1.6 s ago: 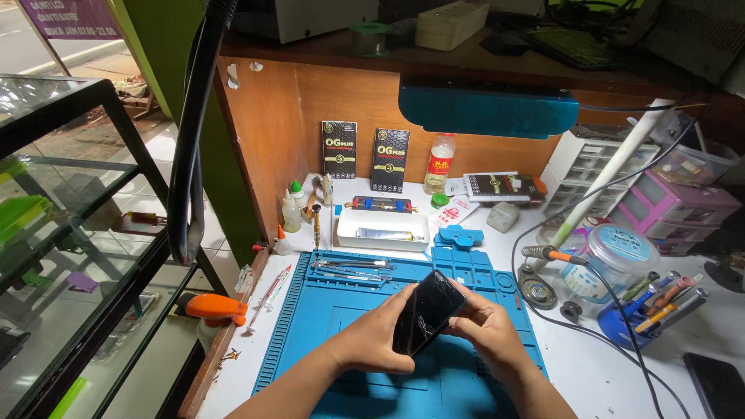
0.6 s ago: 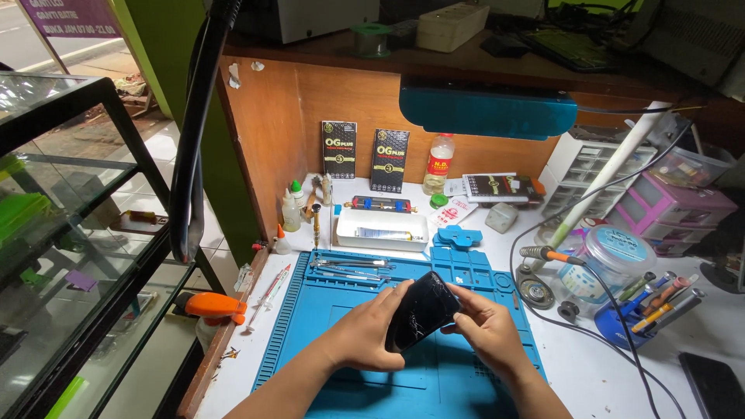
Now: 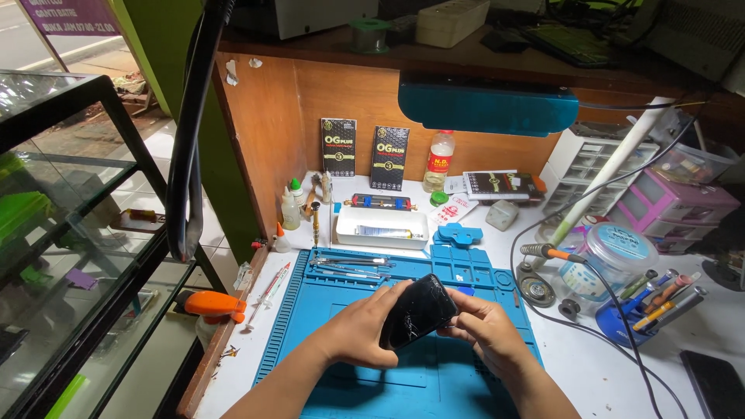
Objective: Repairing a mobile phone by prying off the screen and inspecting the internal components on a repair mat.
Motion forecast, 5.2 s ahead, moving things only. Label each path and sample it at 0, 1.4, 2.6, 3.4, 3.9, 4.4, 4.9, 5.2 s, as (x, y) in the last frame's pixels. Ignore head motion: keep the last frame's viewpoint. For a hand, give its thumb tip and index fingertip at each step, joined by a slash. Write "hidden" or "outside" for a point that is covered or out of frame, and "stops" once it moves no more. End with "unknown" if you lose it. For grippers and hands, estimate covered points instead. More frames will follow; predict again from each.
black smartphone with cracked screen: (418, 312) (427, 314) (377, 276) (391, 294) (395, 284) (406, 295) (407, 301) (415, 311)
black phone case: (419, 315) (429, 331) (523, 304) (570, 362) stops
left hand: (393, 357)/(413, 281) (410, 321)/(419, 306) (367, 266)/(381, 259) (383, 277)/(397, 278) (382, 278)/(402, 271) (400, 296)/(393, 257) (378, 275)/(394, 266) (384, 285)/(392, 262)
right hand: (450, 321)/(436, 290) (451, 311)/(437, 294) (576, 299)/(583, 275) (488, 351)/(474, 319) (387, 319)/(408, 270) (400, 331)/(408, 275) (411, 307)/(414, 276) (416, 295)/(399, 295)

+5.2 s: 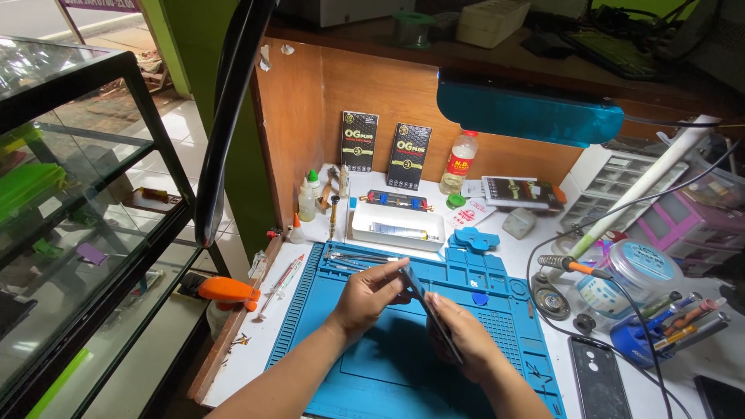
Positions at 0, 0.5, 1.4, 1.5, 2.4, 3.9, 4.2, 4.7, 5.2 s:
black smartphone with cracked screen: (432, 312) (436, 319) (429, 311) (428, 311) (440, 306) (392, 289) (385, 282) (388, 280) (389, 288)
left hand: (403, 283)/(412, 261) (408, 288)/(415, 268) (407, 286)/(409, 265) (406, 287)/(409, 265) (416, 299)/(417, 268) (389, 267)/(379, 246) (387, 271)/(391, 256) (381, 263)/(393, 262) (379, 257)/(394, 270)
right hand: (433, 296)/(414, 295) (422, 303)/(418, 327) (437, 293)/(420, 286) (439, 294)/(423, 285) (441, 291)/(435, 321) (413, 336)/(411, 303) (398, 345)/(391, 295) (387, 354)/(380, 300) (419, 329)/(420, 295)

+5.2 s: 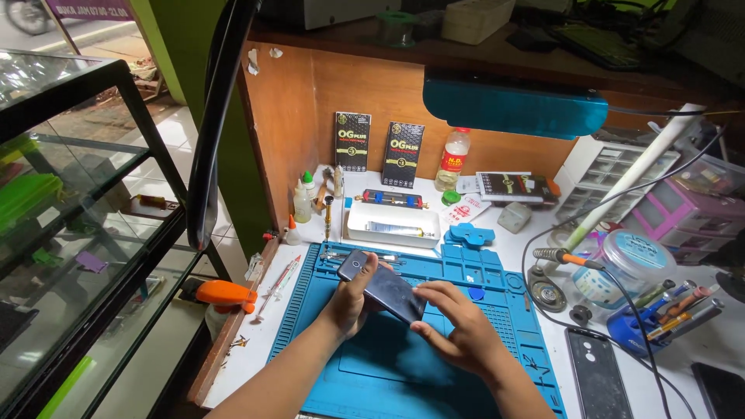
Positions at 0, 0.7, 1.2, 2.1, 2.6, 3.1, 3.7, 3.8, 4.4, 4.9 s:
black smartphone with cracked screen: (383, 287) (394, 289) (403, 283) (433, 313) (409, 283) (407, 284) stops
left hand: (373, 257)/(388, 269) (404, 286)/(389, 254) (394, 274)/(391, 246) (406, 313)/(398, 304) (410, 309)/(420, 290) (412, 315)/(414, 300) (409, 320)/(415, 291) (409, 321)/(415, 291) (416, 336)/(414, 287) (419, 335)/(418, 290)
right hand: (414, 327)/(414, 293) (412, 319)/(413, 324) (427, 302)/(419, 311) (459, 273)/(445, 293) (430, 309)/(430, 264) (421, 320)/(423, 271) (419, 319)/(424, 272) (418, 319)/(423, 273) (417, 325)/(417, 276) (424, 319)/(420, 278)

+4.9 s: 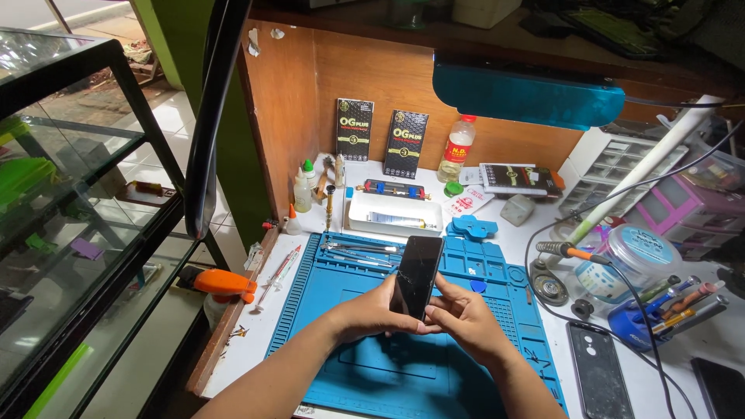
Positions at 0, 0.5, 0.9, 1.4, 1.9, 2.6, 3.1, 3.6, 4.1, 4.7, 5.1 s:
black smartphone with cracked screen: (416, 280) (417, 281) (417, 283) (420, 285) (420, 277) (420, 282) (423, 290) (417, 284) (455, 285) (465, 282) (441, 310)
left hand: (424, 328)/(422, 282) (422, 331)/(421, 281) (421, 332)/(423, 281) (421, 334)/(420, 282) (430, 327)/(415, 275) (412, 291)/(422, 281) (414, 283)/(412, 244) (407, 283)/(400, 271) (437, 333)/(436, 322) (427, 319)/(436, 310) (423, 298)/(426, 291)
right hand: (428, 312)/(424, 270) (428, 312)/(421, 276) (427, 313)/(419, 277) (429, 317)/(419, 280) (431, 316)/(420, 271) (436, 314)/(420, 275) (413, 327)/(417, 273) (434, 306)/(430, 277) (474, 272)/(471, 255) (484, 267)/(479, 245) (445, 285)/(436, 259)

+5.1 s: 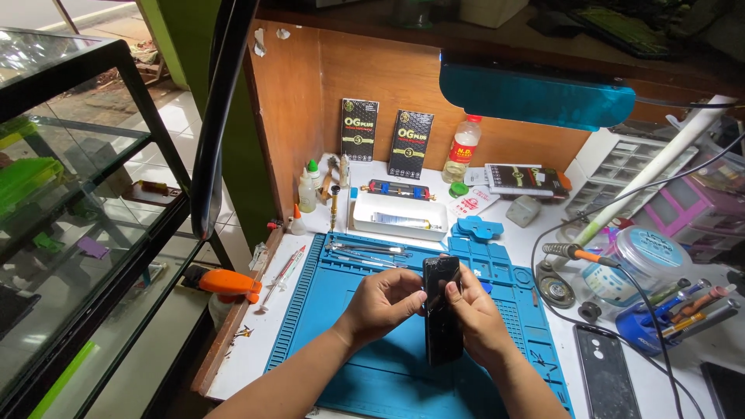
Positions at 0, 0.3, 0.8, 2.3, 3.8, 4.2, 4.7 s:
left hand: (425, 298)/(428, 291) (424, 297)/(425, 294) (422, 294)/(420, 294) (414, 289)/(418, 289) (410, 289)/(413, 283) stops
right hand: (447, 285)/(438, 259) (443, 284)/(428, 263) (441, 286)/(424, 271) (443, 289)/(441, 261) (438, 292)/(437, 265) stops

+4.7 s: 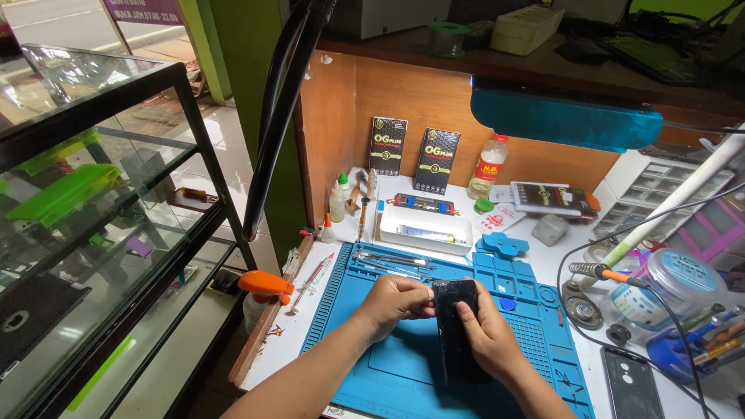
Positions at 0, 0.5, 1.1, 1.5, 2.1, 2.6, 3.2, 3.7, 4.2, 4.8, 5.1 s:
black smartphone with cracked screen: (460, 332) (462, 332) (467, 338) (471, 341) (468, 348) (467, 336) (456, 316) (455, 318) (456, 322) (450, 318) (451, 318)
left hand: (434, 295)/(436, 297) (429, 292)/(436, 290) (428, 302)/(440, 297) (429, 310)/(439, 305) (425, 330)/(447, 319) (422, 311)/(440, 307) (426, 312)/(432, 309) (428, 315)/(431, 313) (427, 319)/(432, 319) (421, 319)/(429, 317) (422, 318)/(438, 304)
right hand: (461, 305)/(459, 280) (461, 308)/(460, 279) (463, 316)/(459, 282) (467, 319)/(458, 286) (464, 335)/(450, 300) (464, 324)/(461, 300) (455, 348)/(453, 293) (455, 351)/(450, 295) (459, 354)/(451, 298) (456, 326)/(448, 294) (455, 334)/(449, 294)

